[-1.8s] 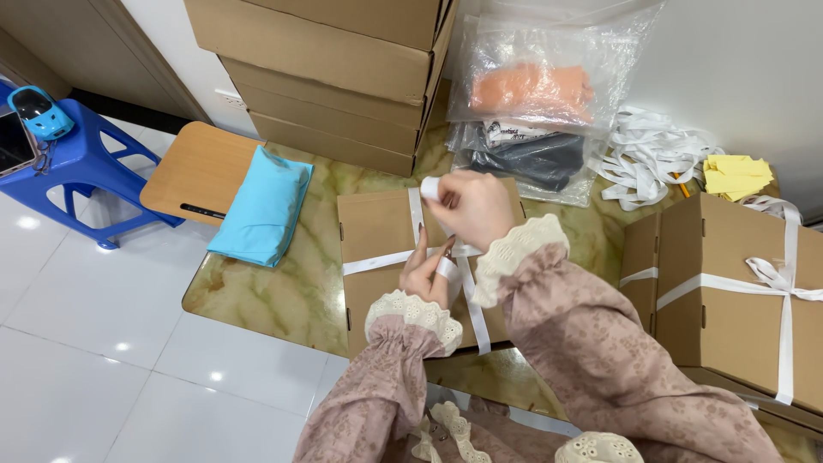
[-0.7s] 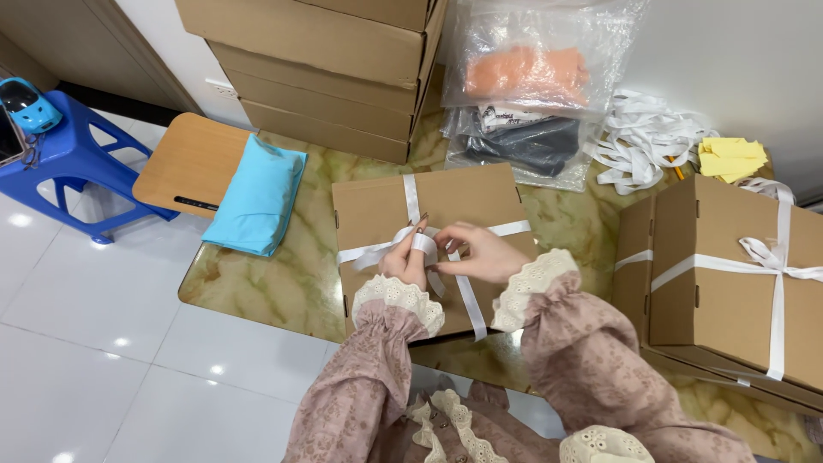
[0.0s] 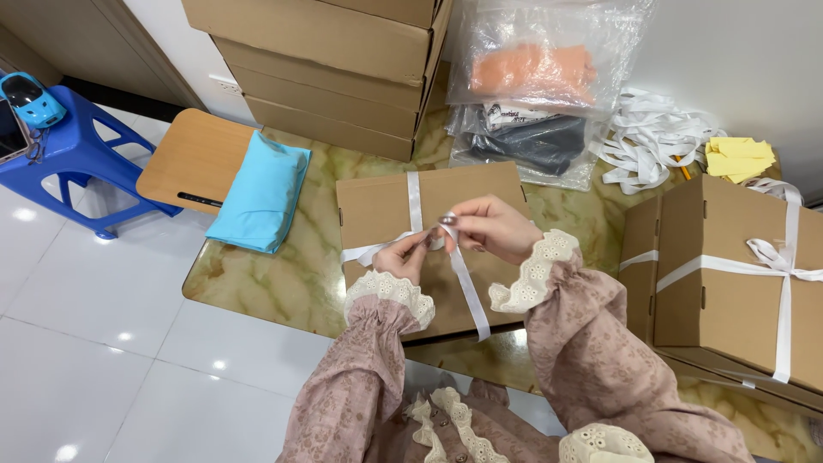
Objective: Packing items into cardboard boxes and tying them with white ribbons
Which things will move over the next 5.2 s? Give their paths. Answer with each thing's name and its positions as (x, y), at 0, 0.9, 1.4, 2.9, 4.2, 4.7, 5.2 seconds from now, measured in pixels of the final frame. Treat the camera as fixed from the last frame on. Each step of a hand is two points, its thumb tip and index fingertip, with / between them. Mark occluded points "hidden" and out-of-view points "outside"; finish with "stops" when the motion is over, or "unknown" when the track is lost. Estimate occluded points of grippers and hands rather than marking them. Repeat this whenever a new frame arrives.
white ribbon: (444, 234) (426, 239) (423, 242) (422, 241) (442, 241) stops
left hand: (428, 246)/(430, 232) (409, 234)/(391, 217) (403, 239)/(389, 227) (425, 245)/(411, 225) (372, 241)/(377, 231) (355, 243)/(364, 232) (350, 246)/(361, 233)
right hand: (447, 223)/(442, 234) (443, 266)/(429, 256) (446, 267)/(432, 238) (415, 254)/(421, 254) (524, 230)/(532, 242) (542, 239)/(549, 250) (548, 243)/(553, 251)

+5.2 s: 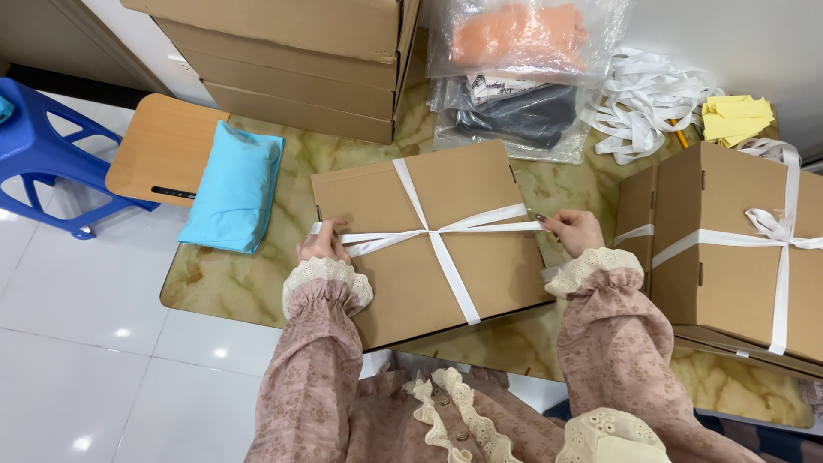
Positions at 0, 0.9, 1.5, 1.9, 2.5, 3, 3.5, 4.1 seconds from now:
cardboard box with white ribbon: (428, 235) (428, 235) (416, 230) (413, 227) (417, 227) (423, 230) stops
white ribbon: (432, 231) (427, 230) (408, 219) (407, 214) (410, 213) (418, 215) stops
left hand: (334, 241)/(344, 227) (352, 202)/(358, 189) (354, 176)/(358, 158) (357, 182)/(351, 140) (388, 193)/(387, 194) (324, 199)/(317, 186) (403, 216)/(416, 201) (424, 219)/(423, 231)
right hand: (542, 223)/(548, 231) (502, 183)/(504, 170) (397, 216)/(398, 217) (404, 208)/(409, 214) (413, 209)/(414, 213) (414, 211)/(415, 215) stops

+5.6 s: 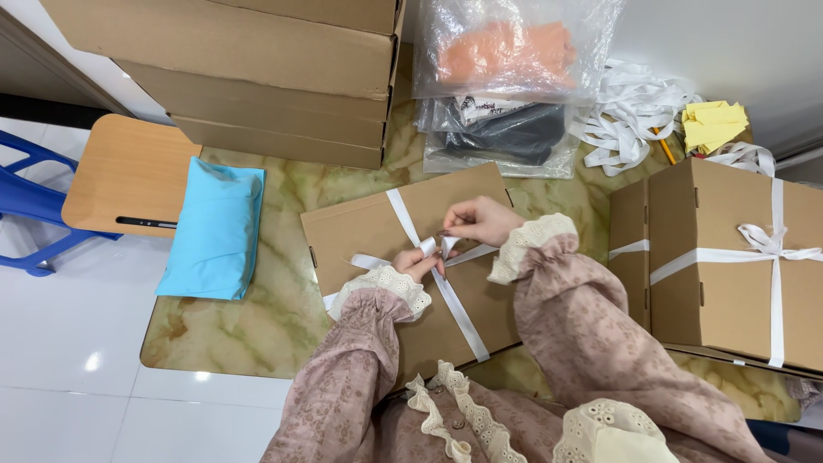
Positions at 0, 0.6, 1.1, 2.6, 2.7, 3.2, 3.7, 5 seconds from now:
left hand: (447, 255)/(445, 272) (412, 252)/(420, 263) (415, 252)/(426, 262) (404, 235)/(401, 258) (407, 237)/(413, 257) (453, 231)/(451, 249) (425, 255)/(423, 253) (431, 249)/(433, 249)
right hand: (446, 238)/(445, 236) (442, 237)/(443, 253) (439, 248)/(446, 260) (447, 244)/(448, 255) (447, 244)/(446, 256) (439, 249)/(429, 250) (440, 256)/(441, 256) (440, 245)/(436, 252)

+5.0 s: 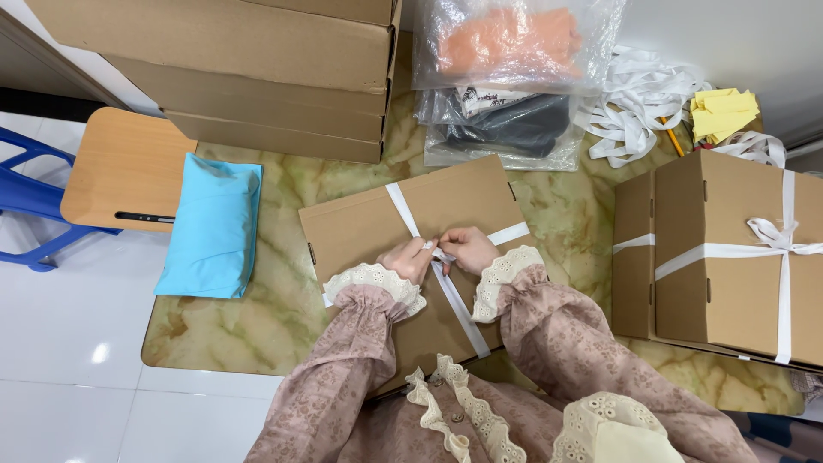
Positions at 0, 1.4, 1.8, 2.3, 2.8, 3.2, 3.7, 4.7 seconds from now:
white ribbon: (435, 252) (430, 256) (430, 257) (429, 259) (430, 259) (432, 256) (418, 260) (437, 268)
left hand: (431, 250)/(433, 250) (429, 253)/(428, 261) (420, 263)/(425, 256) (388, 253)/(389, 259) (385, 251)/(384, 258) (379, 245)/(377, 248) (372, 256)/(367, 252) (355, 325)/(329, 311)
right hand: (440, 245)/(436, 252) (434, 266)/(435, 270) (446, 266)/(446, 271) (462, 267)/(465, 274) (485, 266)/(488, 271) (488, 253)/(487, 255) (421, 275)/(413, 260) (518, 298)/(542, 288)

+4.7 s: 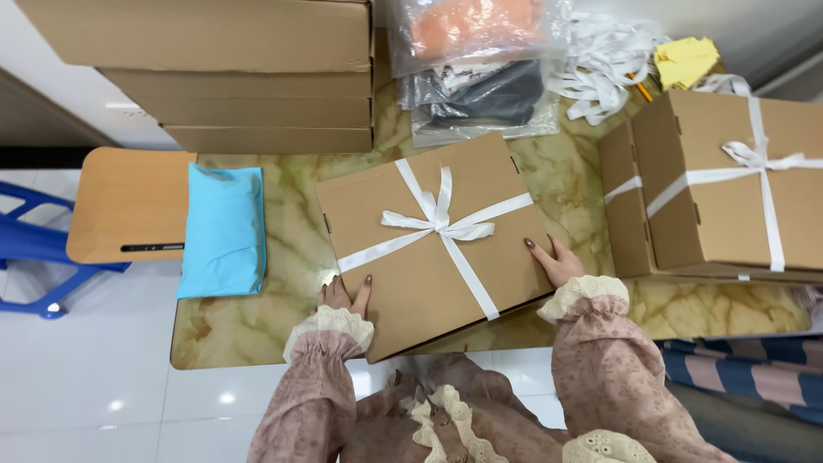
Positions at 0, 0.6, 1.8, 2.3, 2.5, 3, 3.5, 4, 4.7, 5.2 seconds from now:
cardboard box with white ribbon: (436, 238) (445, 253) (565, 220) (713, 171) (727, 162) (712, 157) (719, 157) (728, 149) (755, 124) (755, 124)
white ribbon: (441, 228) (437, 233) (548, 182) (690, 146) (704, 135) (700, 139) (717, 140) (741, 134) (786, 110) (786, 110)
left hand: (373, 290)/(346, 284) (369, 357)/(377, 312) (518, 331)/(497, 289) (756, 227)/(698, 186) (815, 203)/(750, 169) outside/(794, 165) outside/(781, 164) outside/(751, 182) (584, 254)/(554, 216) (509, 294)/(473, 257)
right hand: (521, 243)/(542, 234) (562, 284)/(559, 272) outside outside outside outside outside outside (733, 267)/(752, 226) (639, 300)/(647, 244)

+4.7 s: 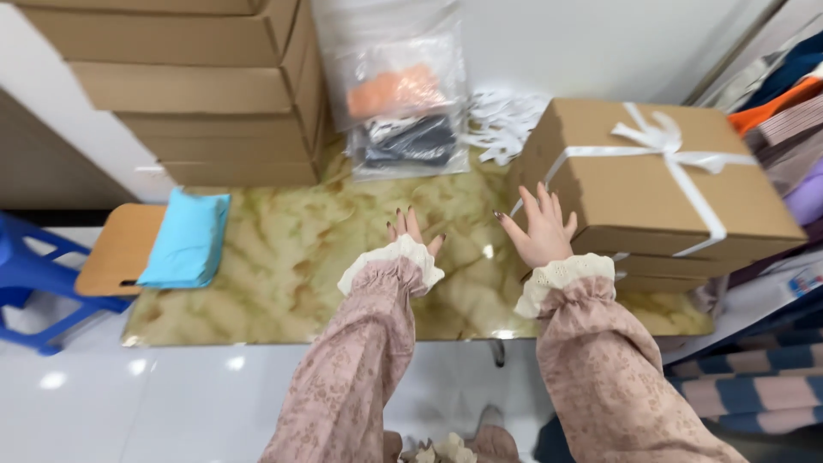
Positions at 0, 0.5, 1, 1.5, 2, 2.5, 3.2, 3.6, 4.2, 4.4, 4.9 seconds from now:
left hand: (440, 239)/(411, 208) (364, 261)/(330, 228) (273, 257)/(232, 227) (146, 215)/(108, 176) outside outside outside outside outside outside outside
right hand: (502, 217)/(520, 191) (413, 232)/(426, 197) (317, 230)/(332, 194) (170, 197)/(204, 160) (96, 12)/outside outside outside outside outside outside outside

